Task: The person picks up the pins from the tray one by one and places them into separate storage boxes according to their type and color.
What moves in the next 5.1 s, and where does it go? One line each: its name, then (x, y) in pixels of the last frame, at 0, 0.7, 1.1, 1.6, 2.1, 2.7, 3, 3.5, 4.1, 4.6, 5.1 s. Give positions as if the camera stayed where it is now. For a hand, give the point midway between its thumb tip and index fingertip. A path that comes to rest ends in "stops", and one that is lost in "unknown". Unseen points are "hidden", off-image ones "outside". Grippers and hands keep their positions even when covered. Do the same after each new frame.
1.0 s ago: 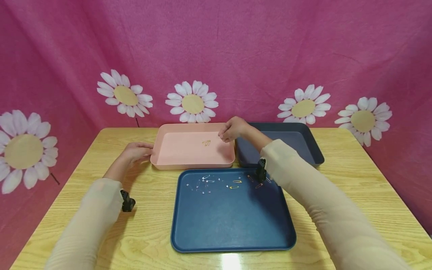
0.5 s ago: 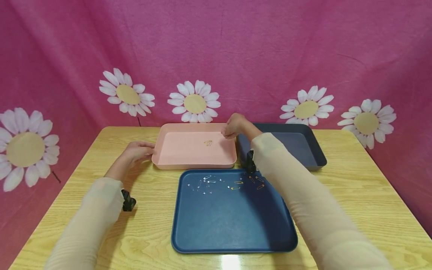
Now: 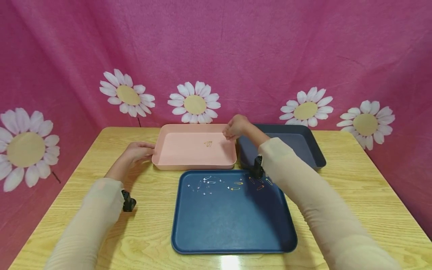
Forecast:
gold safety pin: (235, 189) (235, 189) (235, 189) (235, 189) (234, 190) (233, 191) (230, 190) (229, 178) (223, 160) (219, 147) (212, 139)
right hand: (226, 135) (233, 158) (238, 176) (239, 185) (237, 187) (238, 189) (236, 189) (234, 177) (227, 160) (223, 149) (218, 139)

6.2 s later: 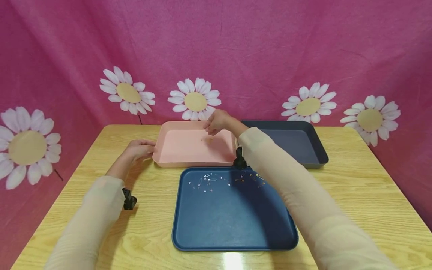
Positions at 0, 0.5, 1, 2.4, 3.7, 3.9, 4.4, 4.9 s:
gold safety pin: (239, 180) (239, 180) (239, 180) (239, 181) (240, 186) (240, 185) (236, 180) (231, 171)
right hand: (210, 131) (225, 136) (234, 151) (242, 180) (243, 184) (242, 183) (242, 178) (237, 168)

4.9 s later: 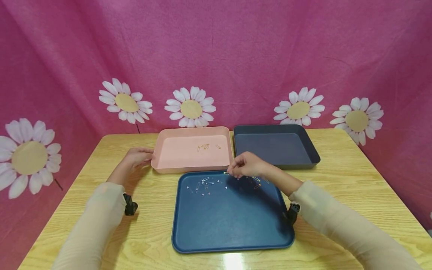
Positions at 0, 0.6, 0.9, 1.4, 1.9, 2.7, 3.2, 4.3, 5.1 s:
gold safety pin: (227, 173) (223, 158) (221, 149) (215, 144) (209, 139) (198, 135) (195, 138) stops
right hand: (233, 171) (227, 157) (225, 152) (219, 144) (213, 140) (204, 133) (214, 138) (249, 173) (257, 184)

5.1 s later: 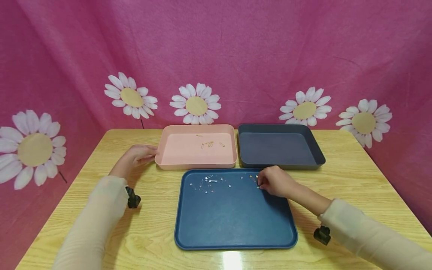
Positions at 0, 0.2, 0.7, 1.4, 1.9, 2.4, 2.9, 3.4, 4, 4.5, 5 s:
gold safety pin: (260, 187) (260, 188) (261, 189) (251, 187) (243, 177) (234, 162) (226, 148) (222, 139) (214, 132) (208, 136) (208, 136)
right hand: (261, 183) (263, 185) (264, 186) (253, 185) (246, 175) (237, 161) (230, 150) (226, 140) (217, 133) (220, 133) (230, 137)

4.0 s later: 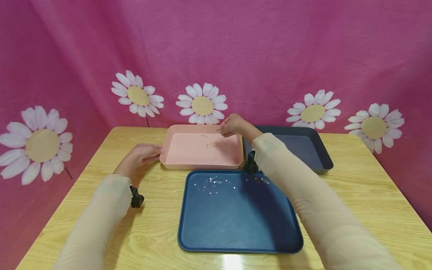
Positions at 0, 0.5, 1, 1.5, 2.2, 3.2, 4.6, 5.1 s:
gold safety pin: (258, 181) (258, 181) (258, 181) (258, 181) (258, 181) (253, 184) (237, 192) (234, 174)
right hand: (222, 133) (225, 133) (235, 138) (250, 153) (260, 174) (256, 184) (242, 190) (238, 172)

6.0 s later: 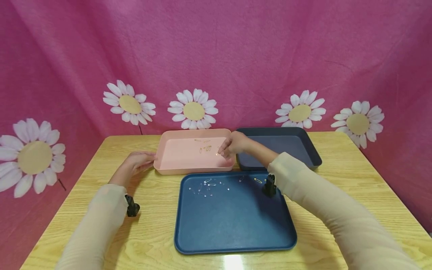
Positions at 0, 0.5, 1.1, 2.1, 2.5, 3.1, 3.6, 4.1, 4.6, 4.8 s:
gold safety pin: (218, 154) (216, 145) (217, 137) (213, 142) stops
gold safety pin: (258, 181) (258, 181) (258, 181) (258, 181) (258, 181) (257, 179) (256, 180) (247, 187) (237, 188) (233, 186)
right hand: (223, 154) (222, 144) (221, 133) (241, 153) (250, 165) (260, 178) (260, 180) (251, 187) (241, 187) (240, 185)

